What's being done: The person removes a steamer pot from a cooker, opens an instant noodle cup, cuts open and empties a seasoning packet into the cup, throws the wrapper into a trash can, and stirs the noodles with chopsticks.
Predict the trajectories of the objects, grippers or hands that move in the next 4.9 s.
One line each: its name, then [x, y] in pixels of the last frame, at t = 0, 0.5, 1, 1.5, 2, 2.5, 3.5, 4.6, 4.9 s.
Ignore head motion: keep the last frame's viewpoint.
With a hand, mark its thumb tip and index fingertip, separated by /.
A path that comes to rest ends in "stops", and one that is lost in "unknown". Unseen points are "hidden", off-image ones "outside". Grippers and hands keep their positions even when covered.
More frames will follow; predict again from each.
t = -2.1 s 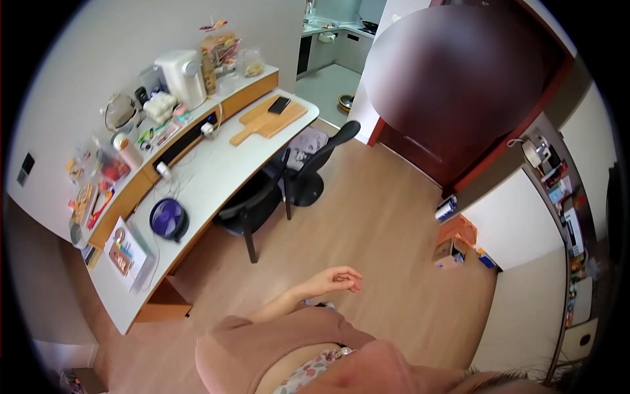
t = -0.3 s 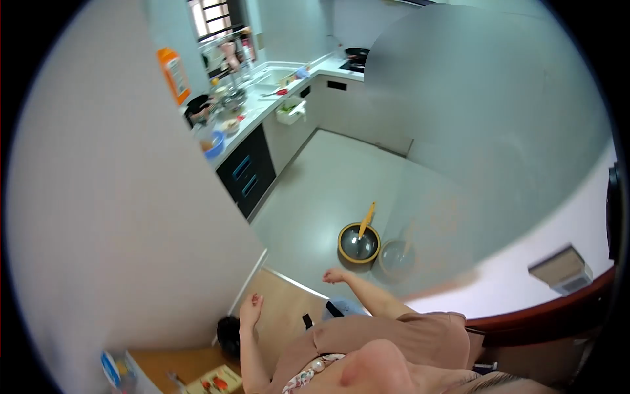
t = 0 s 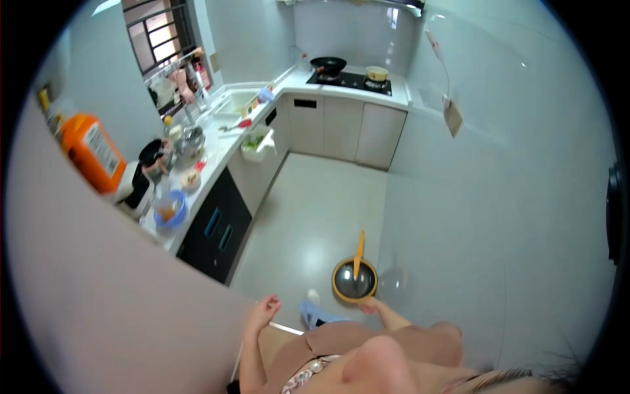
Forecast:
steel steamer pot with glass lid: [190, 143] [190, 143] [190, 143] [190, 143] [190, 143] [190, 143] [190, 138] [144, 142] [145, 147]
left hand: [280, 302]/[277, 294] [280, 200]/[280, 198] [279, 137]/[279, 138] [295, 140]/[292, 142] [294, 132]/[291, 135] [265, 136]/[263, 138] [186, 147]/[183, 148] [130, 152]/[132, 154] [133, 158]/[135, 160]
right hand: [356, 305]/[359, 308] [321, 176]/[323, 176] [348, 46]/[349, 41] [356, 2]/outside [354, 0]/outside [273, 91]/[272, 95] [197, 127]/[199, 129] [151, 129]/[153, 132] [154, 134]/[155, 137]

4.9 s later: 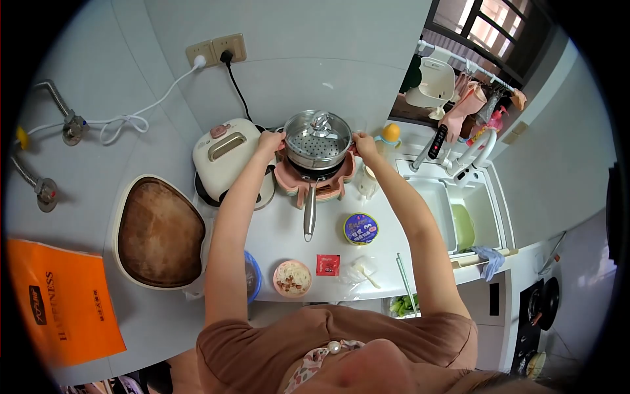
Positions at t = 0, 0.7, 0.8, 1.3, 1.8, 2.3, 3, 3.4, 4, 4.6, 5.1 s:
steel steamer pot with glass lid: [318, 139] [331, 128] [333, 129] [327, 150] [330, 145] [319, 139] [318, 145] stops
purple foil noodle cup lid: [360, 228] [360, 228] [360, 228] [360, 228] [360, 228] [360, 228] [360, 228] [360, 228] [356, 219] [359, 209] [369, 208]
left hand: [285, 132]/[285, 136] [277, 114]/[304, 116] [269, 128]/[304, 122] [312, 152]/[332, 142] [338, 182]/[366, 178] [295, 129]/[271, 119] [295, 143]/[285, 130] [328, 185]/[326, 173] [357, 250]/[339, 213] [351, 219]/[348, 216] [355, 214]/[354, 215]
right hand: [352, 132]/[349, 139] [375, 121]/[371, 126] [377, 126]/[372, 131] [374, 148]/[370, 152] [377, 146]/[371, 149] [357, 136]/[353, 141] [352, 143]/[348, 149] [371, 207]/[365, 197] [365, 219]/[365, 215] [367, 205]/[368, 205] [378, 200]/[378, 202]

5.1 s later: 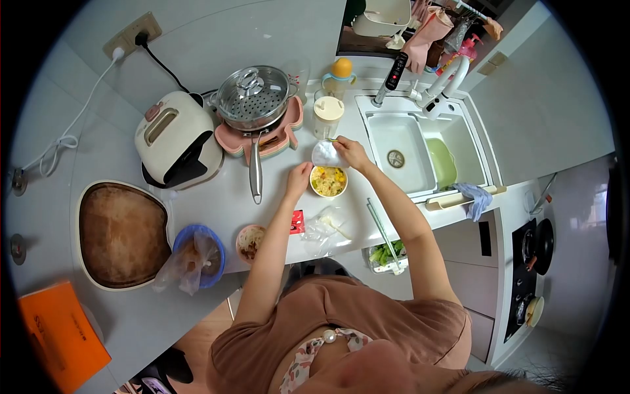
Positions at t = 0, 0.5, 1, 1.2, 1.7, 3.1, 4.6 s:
red seasoning packet: [295, 222] [295, 222] [295, 222] [295, 222] [295, 222] [346, 217] [382, 213]
left hand: [311, 163]/[311, 163] [313, 169]/[314, 169] [313, 172]/[314, 171] [307, 178]/[306, 172] [290, 220]/[290, 207] [345, 204]/[343, 208] [389, 220]/[388, 211]
right hand: [334, 144]/[335, 146] [341, 144]/[340, 151] [341, 149]/[338, 156] [344, 144]/[347, 140] [331, 190]/[332, 185] [351, 213]/[356, 209] [415, 219]/[421, 216]

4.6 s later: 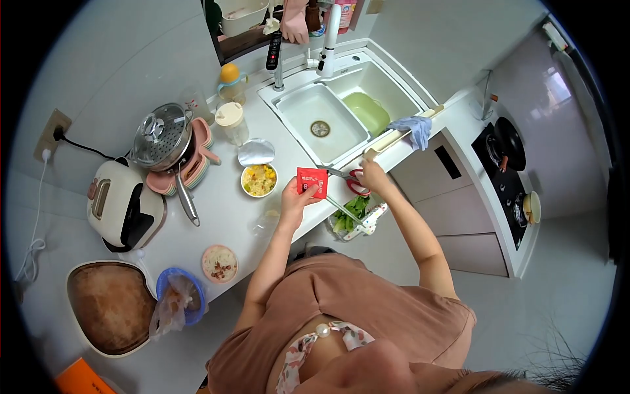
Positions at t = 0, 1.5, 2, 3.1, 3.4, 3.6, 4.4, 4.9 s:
red seasoning packet: [312, 182] [312, 172] [311, 173] [306, 185] [305, 195] [308, 200] [282, 211] [268, 190]
red-handled scissors: [350, 178] [350, 193] [350, 194] [350, 185] [356, 186] stops
left hand: [317, 186]/[314, 177] [320, 178]/[314, 167] [318, 180]/[312, 168] [308, 193]/[308, 171] [298, 190]/[308, 180] [299, 191]/[303, 190] [268, 192]/[270, 190] [254, 184]/[258, 183]
right hand: [356, 174]/[361, 169] [347, 222]/[355, 198] [347, 223]/[356, 202] [338, 184]/[342, 175] [315, 189]/[316, 182] [309, 188]/[309, 183] [307, 194]/[301, 193] [303, 165]/[304, 165]

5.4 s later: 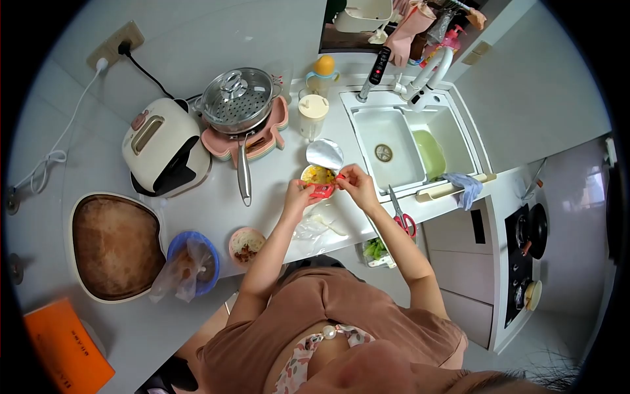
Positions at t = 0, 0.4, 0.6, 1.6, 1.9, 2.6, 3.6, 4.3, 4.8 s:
red seasoning packet: [321, 189] [318, 184] [323, 175] stops
left hand: [314, 185]/[309, 183] [317, 170]/[317, 176] [319, 172]/[316, 172] [318, 172]/[321, 171] [318, 170]/[321, 169] stops
right hand: [340, 178]/[339, 179] [326, 182]/[328, 178] [329, 175]/[329, 173] [326, 177]/[330, 172] [325, 175]/[329, 171] [324, 176]/[332, 172] [333, 175]/[333, 173] [322, 176]/[329, 171] [325, 173]/[330, 169]

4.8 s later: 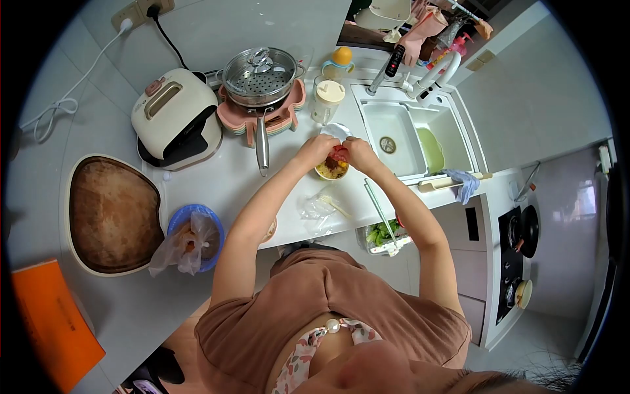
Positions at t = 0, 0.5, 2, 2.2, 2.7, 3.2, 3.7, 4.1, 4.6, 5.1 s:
red seasoning packet: [339, 154] [337, 154] [348, 144] [345, 161] [350, 215] [248, 348] outside [159, 367] [147, 335] hidden
left hand: [332, 146]/[334, 147] [332, 146]/[337, 139] [317, 211]/[319, 207] [324, 204]/[327, 196] [342, 232]/[347, 224] [256, 358]/[253, 351] outside [163, 370]/[164, 368] [146, 331]/[147, 329] [169, 344]/[172, 343]
right hand: [339, 153]/[344, 151] [340, 154]/[344, 153] [351, 147]/[349, 145] [354, 163]/[351, 157] [362, 227]/[356, 227] [276, 353]/[275, 372] [209, 365]/[198, 367] [225, 318]/[222, 310] [241, 331]/[245, 325] [211, 349]/[211, 349]

